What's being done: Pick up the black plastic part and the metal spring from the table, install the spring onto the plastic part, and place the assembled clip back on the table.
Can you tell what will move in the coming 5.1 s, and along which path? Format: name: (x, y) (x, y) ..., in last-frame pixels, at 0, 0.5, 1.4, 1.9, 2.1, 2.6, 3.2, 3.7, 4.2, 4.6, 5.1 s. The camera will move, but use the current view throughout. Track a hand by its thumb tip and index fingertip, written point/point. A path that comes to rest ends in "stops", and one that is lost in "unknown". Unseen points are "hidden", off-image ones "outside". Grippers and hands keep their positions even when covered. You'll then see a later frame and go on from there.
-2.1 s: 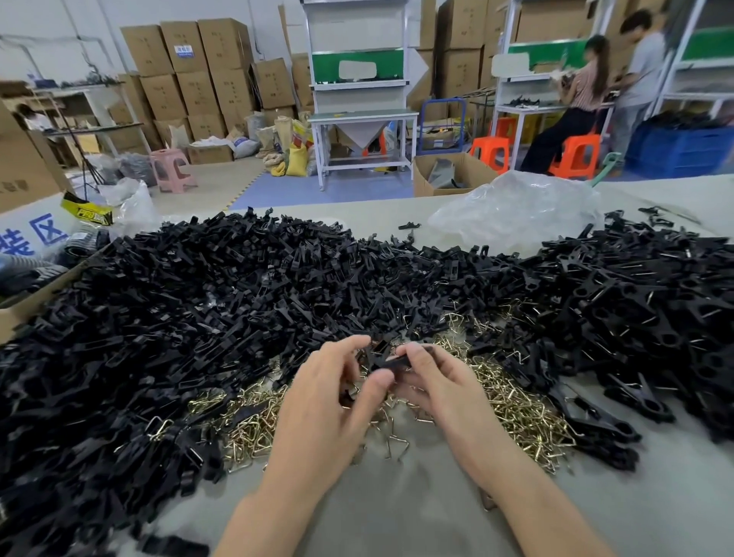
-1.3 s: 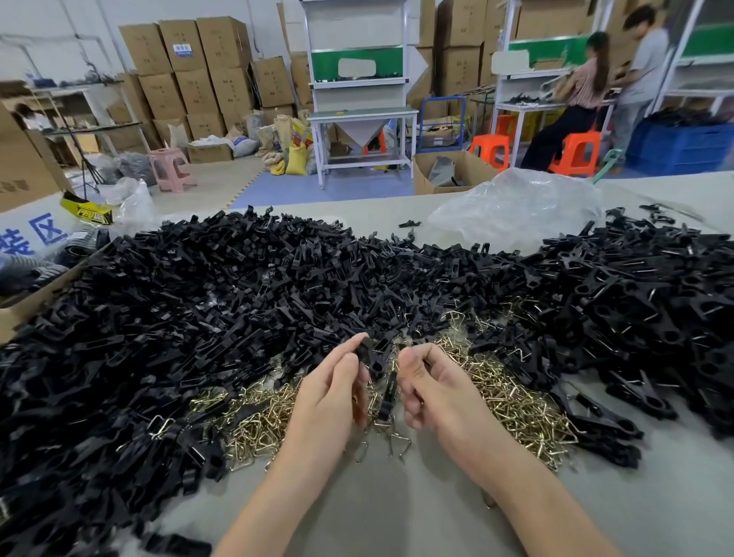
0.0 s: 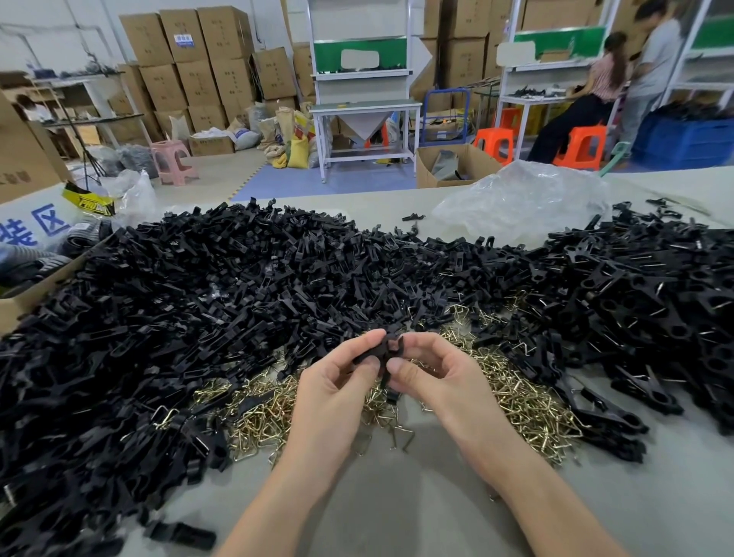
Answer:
black plastic clip half: (395, 348) (396, 350) (397, 355) (397, 349) (416, 342) (410, 344) (410, 345) (409, 343) (405, 345) (392, 351) (390, 355)
black plastic clip half: (374, 351) (380, 356) (389, 355) (393, 341) (413, 334) (407, 335) (406, 337) (405, 336) (401, 337) (389, 344) (384, 347)
brass wire spring: hidden hidden hidden hidden hidden hidden hidden hidden hidden (357, 366) (370, 374)
left hand: (375, 361)/(386, 333) (379, 363)/(397, 339) (411, 386)/(404, 342) (391, 382)/(371, 333) (366, 388)/(352, 358) (372, 399)/(375, 380) (357, 378)/(360, 378) (333, 354)/(338, 358) (320, 361)/(339, 336) (357, 345)/(360, 345) (373, 356)/(377, 360)
right hand: (387, 363)/(390, 342) (392, 364)/(394, 331) (403, 362)/(400, 339) (415, 352)/(420, 337) (430, 341)/(435, 327) (422, 340)/(429, 331) (425, 343)/(428, 329) (420, 341)/(429, 332) (417, 345)/(425, 334) (401, 358)/(414, 345) (399, 365)/(405, 351)

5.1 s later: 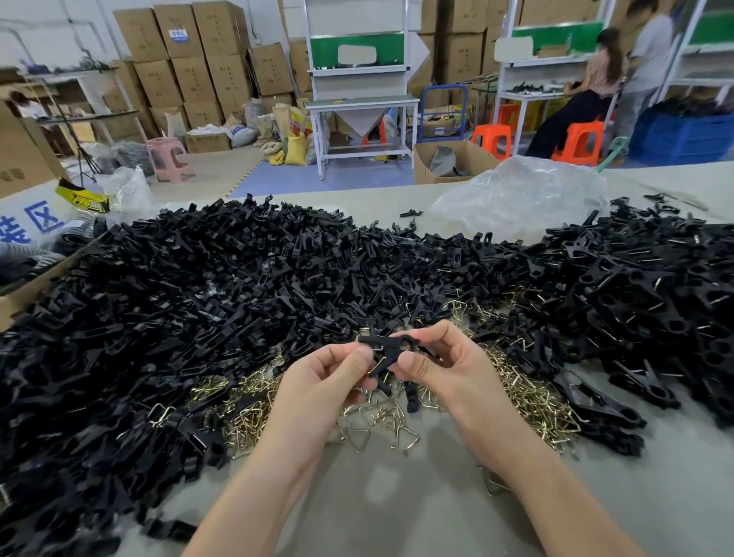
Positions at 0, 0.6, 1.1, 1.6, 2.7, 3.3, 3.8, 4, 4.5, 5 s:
black plastic clip half: (388, 350) (385, 373) (402, 352) (396, 350) (364, 375) (373, 381) (375, 376) (372, 370) (381, 377) (387, 387)
black plastic clip half: (382, 342) (382, 369) (396, 344) (391, 342) hidden hidden hidden hidden hidden hidden
brass wire spring: (368, 370) (374, 393) (389, 350) (383, 359) hidden hidden hidden hidden hidden hidden
left hand: (371, 351)/(375, 356) (379, 333)/(410, 346) (389, 362)/(405, 335) (383, 350)/(398, 338) (394, 363)/(389, 321) (395, 359)/(399, 371) (402, 354)/(424, 353) (405, 357)/(397, 398) (401, 359)/(419, 364) (406, 362)/(410, 375)
right hand: (397, 361)/(403, 347) (383, 372)/(366, 360) (411, 355)/(393, 337) (402, 362)/(388, 339) (364, 406)/(342, 383) (378, 390)/(354, 372) (389, 379)/(363, 360) (385, 378)/(363, 350) (361, 429)/(376, 321) (378, 403)/(364, 368)

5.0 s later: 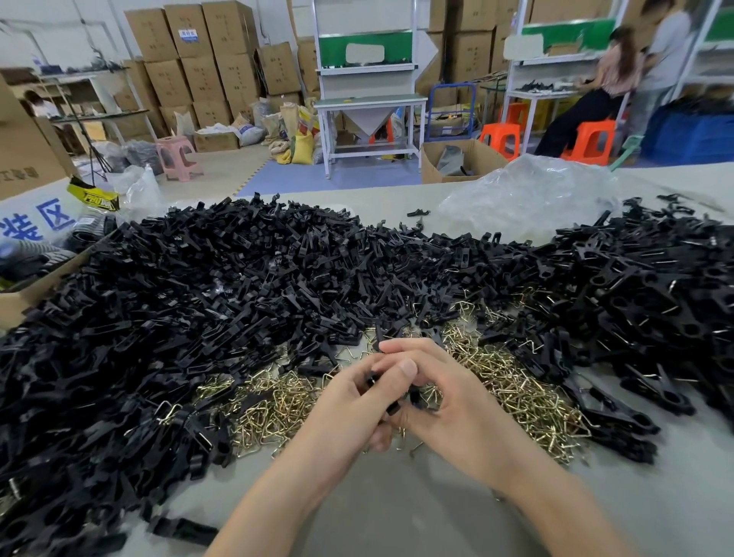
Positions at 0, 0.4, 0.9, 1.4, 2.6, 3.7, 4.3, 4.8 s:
black plastic clip half: (395, 388) (452, 292) hidden hidden hidden hidden hidden hidden
black plastic clip half: hidden hidden hidden hidden (417, 337) (397, 341) stops
black plastic clip half: hidden hidden hidden hidden (360, 336) (380, 340) (386, 337) (395, 336)
left hand: (413, 363)/(417, 376) (391, 348)/(398, 327) (314, 350)/(309, 326) (318, 346)/(322, 342) (355, 332)/(373, 339) (372, 348)/(375, 338) (378, 350)/(380, 347) (395, 361)/(398, 343)
right hand: (385, 404)/(371, 368) (446, 294)/(442, 282) (455, 307)/(456, 276) (427, 332)/(407, 319) (428, 313)/(405, 324) (388, 354)/(379, 340) (390, 352)/(381, 338) (398, 351)/(395, 343)

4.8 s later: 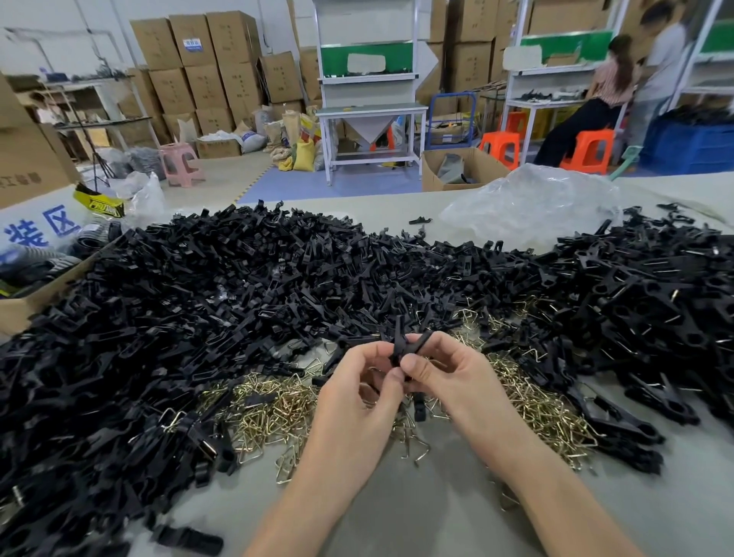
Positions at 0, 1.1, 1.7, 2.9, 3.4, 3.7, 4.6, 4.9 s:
black plastic clip half: (407, 349) (397, 360) (396, 359) (387, 368) (385, 386) (373, 386) hidden hidden
black plastic clip half: (399, 345) (394, 351) (393, 350) (382, 362) (366, 383) hidden hidden hidden
brass wire spring: hidden (310, 367) (338, 356) (368, 387) hidden hidden hidden hidden
left hand: (399, 369)/(402, 352) (335, 351)/(326, 365) (332, 347)/(349, 339) (381, 368)/(385, 382) (399, 382)/(418, 366) (396, 377)/(411, 383) (383, 345)/(404, 341) (377, 366)/(375, 353)
right hand: (403, 360)/(399, 352) (395, 370)/(391, 335) (395, 368)/(390, 335) (380, 379)/(373, 348) (364, 400)/(344, 377) (365, 398)/(348, 353) (591, 263)/(612, 258) (461, 316)/(452, 294)

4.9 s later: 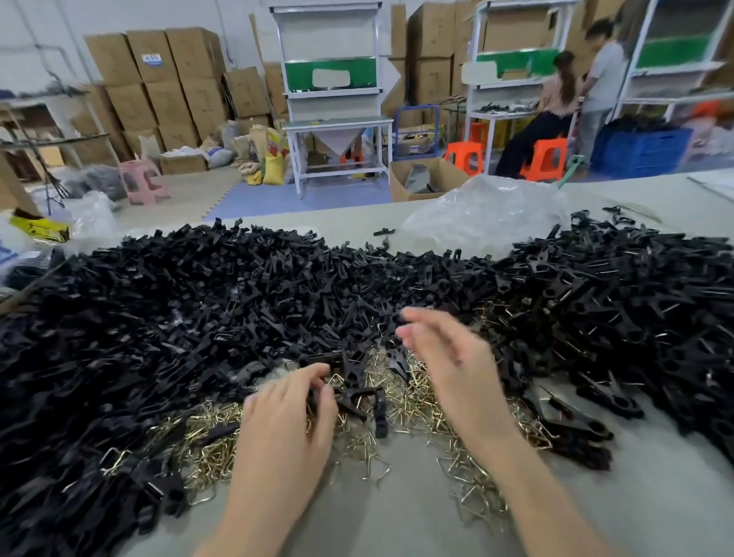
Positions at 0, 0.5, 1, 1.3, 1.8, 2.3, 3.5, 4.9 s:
black plastic clip half: (380, 413) (383, 404) (388, 391) (384, 406) (382, 396) (367, 364) (354, 366) (406, 324)
black plastic clip half: hidden hidden hidden (290, 364) (320, 363) (343, 361) (339, 369) (403, 317)
left hand: (331, 385)/(331, 372) (314, 391)/(306, 384) (290, 383)/(296, 359) (284, 375)/(286, 342) (323, 374)/(330, 346) (342, 376)/(345, 348) (338, 375)/(348, 364) (410, 431)/(405, 380)
right hand: (412, 328)/(402, 307) (353, 403)/(356, 392) (369, 380)/(360, 371) (386, 407)/(368, 383) (383, 394)/(379, 389) (375, 369)/(367, 363) (357, 386)/(351, 348) (394, 345)/(406, 322)

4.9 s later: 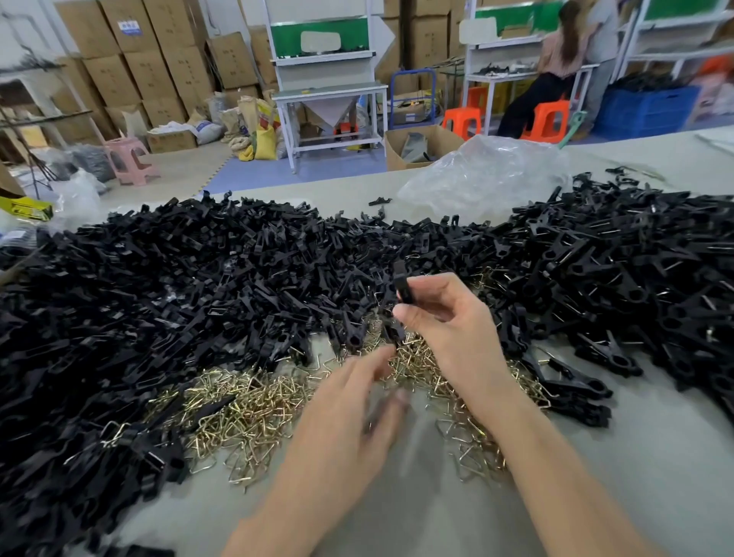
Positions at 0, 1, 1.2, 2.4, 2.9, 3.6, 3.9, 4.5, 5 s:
black plastic clip half: (403, 287) (447, 281) (431, 291) (384, 309) (373, 317) (362, 334) (360, 342) (336, 355) (332, 362)
black plastic clip half: (400, 281) (443, 276) (428, 288) (381, 304) (370, 309) (357, 327) (353, 337) (331, 354) hidden
bunch of brass wire springs: (430, 373) (361, 342) (361, 340) (339, 378) stops
brass wire spring: hidden hidden hidden (333, 319) (337, 321) (347, 338) (346, 348) hidden hidden
left hand: (408, 394)/(403, 344) (364, 357)/(353, 326) (360, 351)/(356, 319) (312, 316)/(338, 308) (324, 322)/(330, 320) (341, 332)/(320, 298) (344, 335)/(333, 302) (371, 357)/(373, 324) (354, 356)/(374, 350)
right hand: (392, 311)/(403, 286) (436, 288)/(447, 271) (421, 297)/(429, 282) (384, 319)/(384, 298) (372, 336)/(370, 292) (368, 346)/(354, 319) (371, 349)/(350, 324) (350, 366)/(322, 341) (346, 372)/(315, 338)

